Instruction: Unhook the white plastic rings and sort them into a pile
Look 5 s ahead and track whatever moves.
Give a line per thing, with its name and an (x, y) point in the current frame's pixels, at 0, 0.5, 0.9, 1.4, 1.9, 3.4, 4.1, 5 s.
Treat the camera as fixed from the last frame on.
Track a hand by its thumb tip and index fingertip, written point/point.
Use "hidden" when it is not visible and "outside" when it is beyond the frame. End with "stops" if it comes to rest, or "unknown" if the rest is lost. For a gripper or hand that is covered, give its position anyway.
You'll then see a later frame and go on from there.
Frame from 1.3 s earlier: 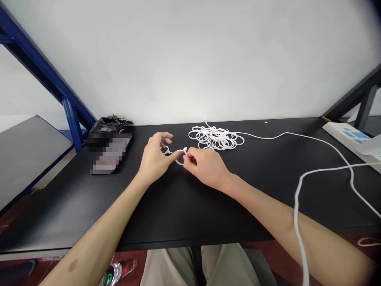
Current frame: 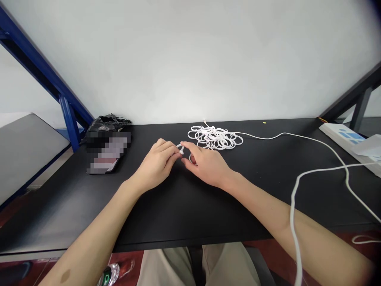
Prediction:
white plastic ring: (179, 149) (181, 159) (180, 156) (180, 152) (177, 151) hidden hidden hidden
white plastic ring: (164, 155) (169, 158) (168, 156) (170, 159) (170, 159) (180, 160) (175, 156) (195, 160)
left hand: (179, 153)/(180, 161) (179, 155)/(177, 156) (178, 150)/(172, 141) (178, 147)/(173, 144) (174, 145)/(172, 143) (177, 156)/(180, 153) (173, 147)/(171, 137) (177, 157)/(175, 154)
right hand: (185, 159)/(182, 146) (185, 158)/(189, 162) (186, 157)/(190, 162) (186, 151)/(189, 156) (184, 151)/(187, 157) (184, 158)/(189, 165) (186, 153)/(191, 164) (203, 141)/(209, 150)

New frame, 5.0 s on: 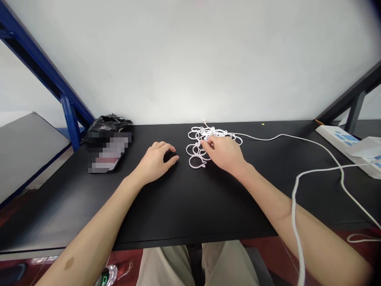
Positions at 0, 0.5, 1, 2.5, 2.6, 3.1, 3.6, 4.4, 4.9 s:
pile of white plastic rings: (213, 135) (213, 135) (213, 135) (200, 140) (200, 140) (198, 138) (202, 134) stops
left hand: (178, 157)/(176, 154) (176, 157)/(174, 150) (176, 157)/(174, 150) (199, 160)/(192, 144) (198, 158)/(191, 144) (190, 148)/(192, 149) (188, 146)/(193, 149) (185, 142)/(184, 141) (184, 143)/(184, 141)
right hand: (203, 141)/(210, 150) (177, 179)/(181, 180) (178, 177)/(182, 179) (199, 141)/(196, 134) (200, 141)/(197, 134) (199, 140)/(198, 133) (198, 138)/(197, 133) (193, 144)/(190, 142) (191, 147)/(187, 148)

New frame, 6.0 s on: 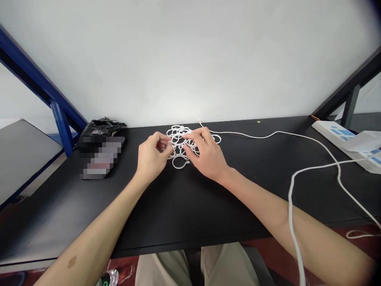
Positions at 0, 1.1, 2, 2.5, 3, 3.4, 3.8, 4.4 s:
white plastic ring: (168, 147) (145, 139) stops
white plastic ring: hidden (170, 148) (175, 142) (167, 137) (155, 139) (154, 139) (157, 139) (160, 137)
left hand: (171, 144)/(170, 143) (173, 145)/(173, 145) (176, 141)/(176, 140) (162, 136)/(161, 134) (152, 138)/(151, 138) (151, 138)/(150, 138) (153, 137)/(153, 137) (157, 137)/(155, 136)
right hand: (187, 146)/(184, 137) (184, 153)/(178, 155) (184, 150)/(177, 152) (183, 152)/(178, 147) (182, 157)/(179, 151) (181, 159)/(179, 152) (180, 160)/(179, 153) (177, 160)/(174, 144)

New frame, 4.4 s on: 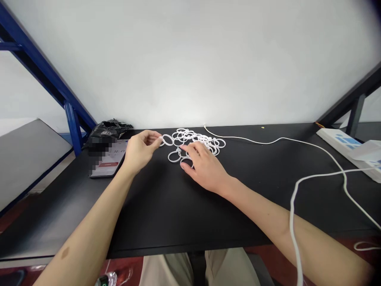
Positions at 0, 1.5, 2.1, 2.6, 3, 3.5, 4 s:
white plastic ring: (167, 140) (159, 141) stops
white plastic ring: (174, 156) (174, 156) (176, 153) (184, 152) (187, 154) stops
left hand: (164, 139)/(162, 138) (151, 142)/(147, 141) (175, 148)/(171, 154) (185, 156)/(179, 159) (181, 153)/(182, 152) (180, 154)/(181, 154) (179, 155)/(179, 157)
right hand: (183, 163)/(180, 147) (177, 166)/(175, 157) (190, 154)/(180, 154) (184, 159)/(180, 145) (185, 160)/(182, 149) (186, 160)/(184, 151) (185, 161)/(183, 153)

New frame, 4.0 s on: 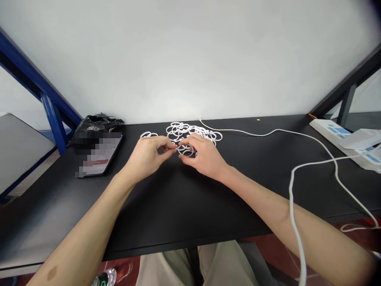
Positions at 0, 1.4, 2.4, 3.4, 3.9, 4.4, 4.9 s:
white plastic ring: (185, 149) (175, 151) (179, 144) (187, 147) (183, 144) (148, 138) hidden
left hand: (174, 150)/(175, 151) (176, 141)/(175, 146) (176, 144)/(177, 138) (178, 148)/(177, 148) (173, 145)/(173, 145) (148, 139)/(148, 135) (174, 146)/(173, 141)
right hand: (181, 155)/(178, 147) (183, 157)/(183, 159) (186, 152)/(181, 152) (184, 155)/(179, 143) (181, 155)/(182, 131) (188, 148)/(188, 149) (186, 150)/(182, 151)

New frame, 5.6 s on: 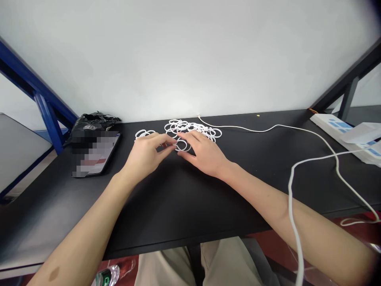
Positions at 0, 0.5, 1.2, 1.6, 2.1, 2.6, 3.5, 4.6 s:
white plastic ring: (183, 145) (185, 145) (183, 146) (143, 140) hidden hidden hidden hidden
white plastic ring: hidden hidden hidden (177, 147) (175, 144) (183, 146) (185, 148) (143, 140)
left hand: (176, 146)/(175, 144) (176, 146)/(175, 148) (175, 147)/(175, 148) (140, 137)/(139, 135) (172, 140)/(171, 146) (176, 146)/(174, 145) (176, 149)/(177, 150) (173, 148)/(174, 146)
right hand: (180, 152)/(175, 136) (181, 151)/(177, 142) (178, 156)/(175, 137) (183, 151)/(182, 153) (184, 147)/(182, 151) (179, 155)/(176, 134) (180, 155)/(177, 145) (187, 155)/(181, 159)

